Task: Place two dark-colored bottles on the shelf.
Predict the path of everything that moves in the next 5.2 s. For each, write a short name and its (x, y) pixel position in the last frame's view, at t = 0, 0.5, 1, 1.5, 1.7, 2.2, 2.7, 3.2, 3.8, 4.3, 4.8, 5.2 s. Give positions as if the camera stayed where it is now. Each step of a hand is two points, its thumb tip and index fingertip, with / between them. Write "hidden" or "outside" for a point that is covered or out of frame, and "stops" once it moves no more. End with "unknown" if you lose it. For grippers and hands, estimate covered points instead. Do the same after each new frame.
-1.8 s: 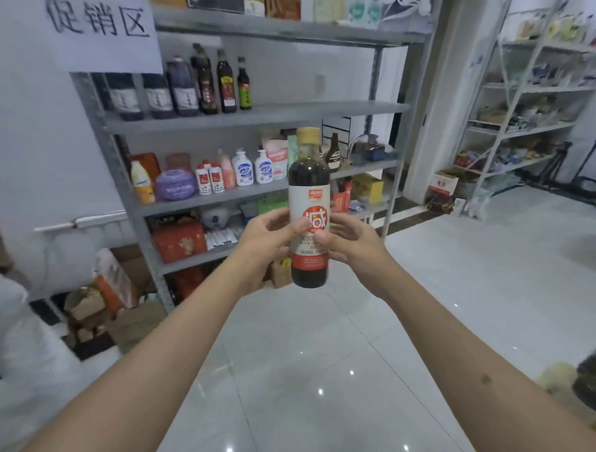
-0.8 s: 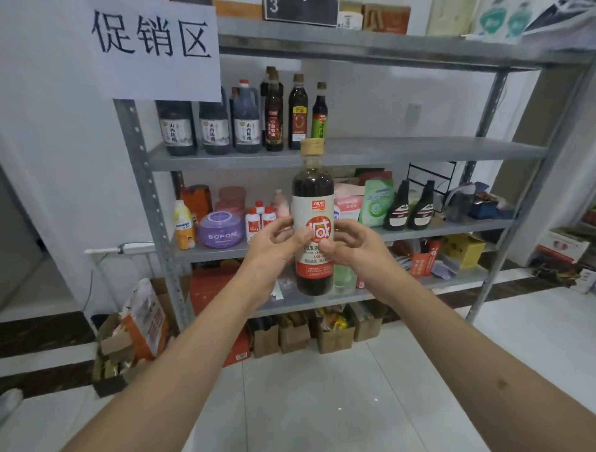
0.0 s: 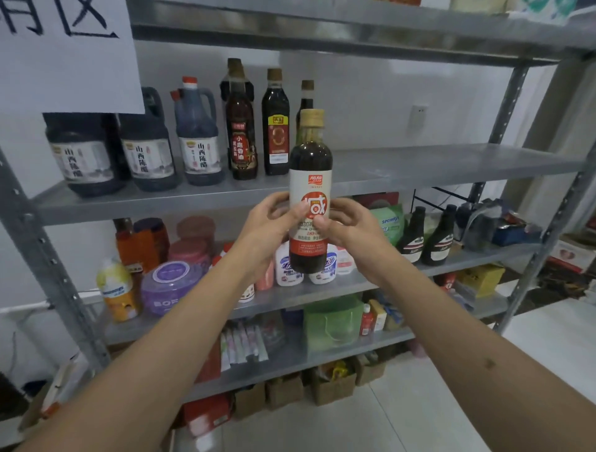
dark soy sauce bottle with white and red label: (310, 194) (339, 138) (329, 118) (316, 123) (316, 123) (322, 121) (316, 129) stops
left hand: (309, 207)/(298, 196) (338, 146)/(327, 143) (324, 134)/(315, 122) (310, 136)/(302, 124) (312, 138)/(302, 125) (320, 150)/(307, 139) (328, 185)/(320, 173) (365, 241)/(359, 219) outside/(509, 390) unknown
right hand: (313, 219)/(321, 203) (339, 160)/(344, 151) (329, 139)/(330, 130) (316, 141)/(318, 133) (315, 142)/(319, 133) (322, 153)/(326, 142) (336, 186)/(342, 170) (378, 244)/(391, 225) outside/(565, 414) unknown

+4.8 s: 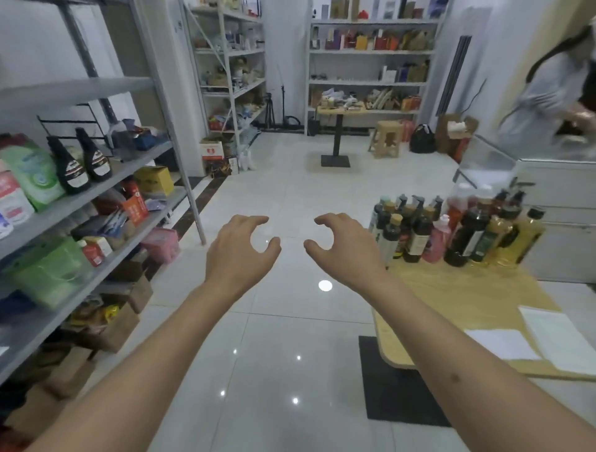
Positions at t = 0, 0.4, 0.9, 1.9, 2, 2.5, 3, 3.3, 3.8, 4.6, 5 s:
dark soy sauce bottle with white and red label: (389, 240) (389, 240) (389, 240) (389, 240) (388, 240) (390, 242) (347, 242) (292, 252) (169, 253) (16, 175) outside
left hand: (275, 236)/(267, 217) (396, 261)/(381, 243) (412, 244)/(399, 233) (382, 231)/(388, 223) (381, 232)/(388, 223) (400, 224)/(388, 218) (357, 224)/(335, 214) (304, 223)/(286, 209) (195, 226)/(152, 220) (22, 155)/(5, 161) outside
right hand: (308, 238)/(317, 219) (445, 264)/(449, 245) (454, 249)/(456, 235) (392, 220)/(393, 220) (390, 220)/(392, 220) (387, 209)/(392, 213) (345, 203)/(346, 211) (308, 247)/(290, 240) (188, 279)/(163, 253) (43, 187)/(24, 174) outside

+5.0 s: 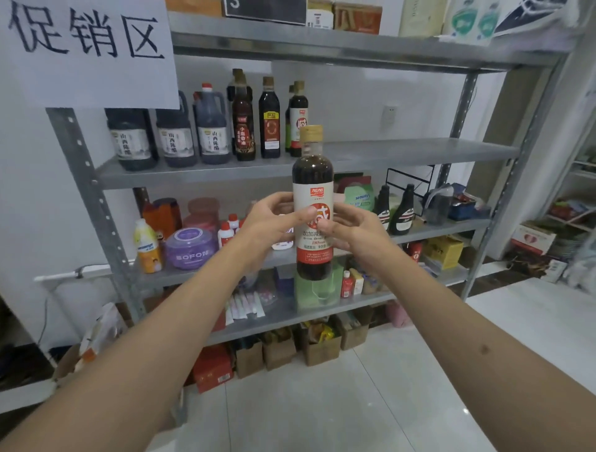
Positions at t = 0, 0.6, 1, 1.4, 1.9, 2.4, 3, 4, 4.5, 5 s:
dark soy sauce bottle with white and red label: (314, 205) (346, 156) (351, 129) (340, 115) (331, 116) (319, 117) stops
left hand: (319, 210)/(302, 198) (345, 168)/(336, 159) (350, 140)/(339, 133) (338, 124)/(330, 117) (328, 113)/(327, 118) (314, 101)/(316, 116) (320, 108)/(322, 116) (343, 135)/(344, 137) (368, 175)/(353, 165) (362, 235)/(350, 206)
right hand: (317, 223)/(322, 205) (350, 167)/(349, 160) (355, 139)/(352, 135) (342, 124)/(339, 121) (333, 124)/(331, 120) (321, 125)/(320, 121) (321, 123)/(319, 121) (374, 132)/(373, 141) (412, 181)/(419, 174) (414, 252)/(439, 224)

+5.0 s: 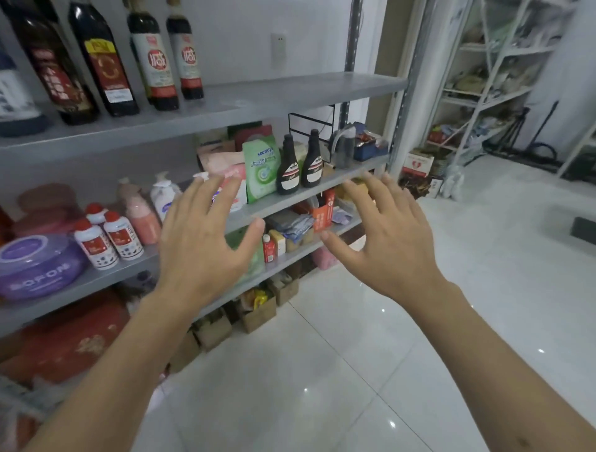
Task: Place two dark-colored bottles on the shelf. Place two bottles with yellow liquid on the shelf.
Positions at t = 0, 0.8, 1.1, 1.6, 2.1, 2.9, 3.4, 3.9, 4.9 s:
left hand: (257, 219)/(235, 178) outside unknown
right hand: (325, 228)/(347, 184) outside unknown

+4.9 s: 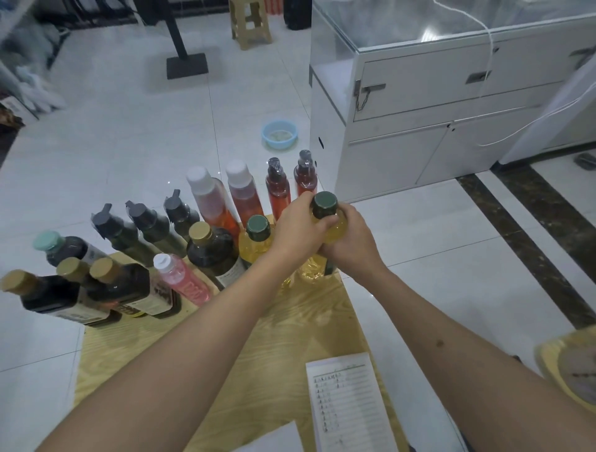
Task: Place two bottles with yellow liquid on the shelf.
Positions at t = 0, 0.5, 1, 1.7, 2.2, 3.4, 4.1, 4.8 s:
yellow oil bottle with green label: (321, 238) (312, 273) (102, 365) hidden hidden hidden hidden hidden
left hand: (338, 214)/(325, 198) (322, 245)/(312, 220) outside unknown
right hand: (304, 244)/(328, 205) (299, 314)/(301, 260) (53, 446)/(86, 341) unknown

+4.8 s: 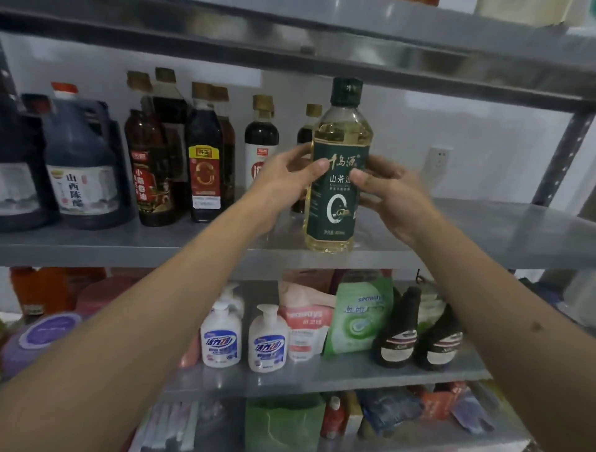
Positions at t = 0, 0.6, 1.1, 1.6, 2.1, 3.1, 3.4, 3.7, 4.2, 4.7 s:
yellow oil bottle with green label: (337, 170) (316, 166) (313, 164) (317, 163) (301, 170) (301, 170) hidden hidden hidden hidden
left hand: (325, 161)/(319, 147) (306, 155)/(308, 145) (304, 156)/(307, 142) (307, 183)/(305, 166) (277, 207)/(285, 202) unknown
right hand: (349, 176)/(352, 160) (323, 171)/(324, 160) (319, 172)/(325, 160) (327, 185)/(332, 176) (346, 222)/(355, 217) unknown

